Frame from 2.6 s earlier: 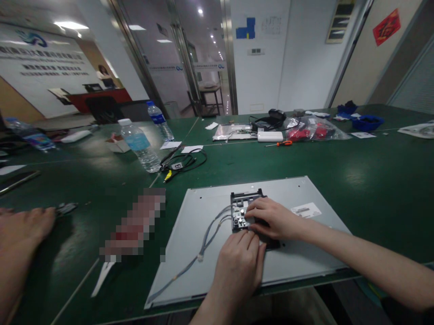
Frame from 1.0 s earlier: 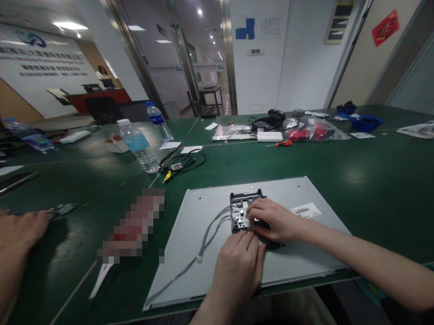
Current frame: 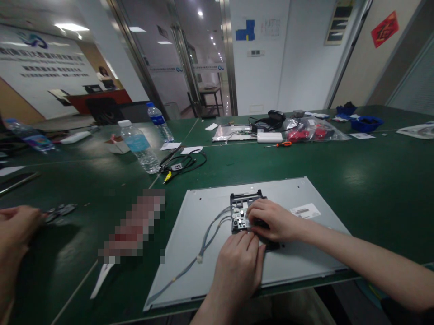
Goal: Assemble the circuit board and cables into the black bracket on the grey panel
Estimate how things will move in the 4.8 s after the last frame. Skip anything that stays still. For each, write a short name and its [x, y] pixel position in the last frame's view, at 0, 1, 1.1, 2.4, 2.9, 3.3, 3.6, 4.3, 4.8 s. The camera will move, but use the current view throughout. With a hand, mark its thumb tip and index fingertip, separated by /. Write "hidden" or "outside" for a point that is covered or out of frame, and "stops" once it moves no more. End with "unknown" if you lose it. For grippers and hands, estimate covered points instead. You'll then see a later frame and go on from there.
left hand: [261, 247]/[263, 245] [261, 248]/[263, 244] [261, 247]/[263, 244] [262, 248]/[264, 245] [262, 246]/[263, 239] [252, 240]/[254, 228] [255, 241]/[256, 227] [255, 241]/[257, 233] [255, 240]/[257, 232]

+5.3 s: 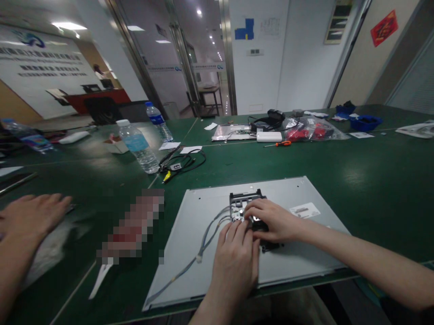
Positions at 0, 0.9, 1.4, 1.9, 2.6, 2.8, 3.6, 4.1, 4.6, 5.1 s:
left hand: [255, 240]/[258, 233] [256, 242]/[257, 232] [257, 243]/[257, 233] [257, 242]/[257, 233] [257, 243]/[258, 233] [257, 243]/[258, 237] [258, 243]/[258, 240] [258, 244]/[257, 245] [259, 248]/[259, 247] [261, 258]/[261, 240]
right hand: [254, 235]/[245, 222] [253, 236]/[243, 221] [253, 236]/[242, 220] [254, 235]/[248, 223] [257, 230]/[247, 223] [256, 231]/[247, 223] [256, 231]/[248, 223] [255, 231]/[248, 223] [253, 231]/[243, 221] [251, 226]/[244, 220]

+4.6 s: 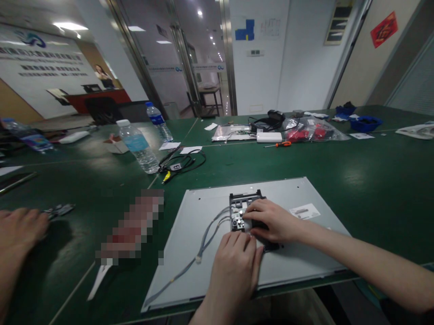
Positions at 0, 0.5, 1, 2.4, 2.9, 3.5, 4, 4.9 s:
left hand: [259, 249]/[259, 248] [261, 259]/[261, 241] stops

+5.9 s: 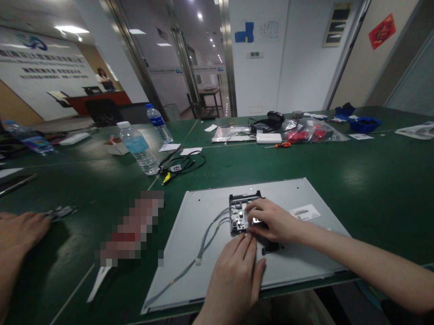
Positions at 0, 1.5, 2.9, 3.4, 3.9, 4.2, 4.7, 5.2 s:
right hand: [251, 229]/[250, 226] [251, 226]/[247, 219] [252, 231]/[244, 221] [252, 231]/[244, 220] [252, 232]/[244, 221] [251, 226]/[244, 222] [252, 226]/[245, 217] [251, 227]/[248, 225]

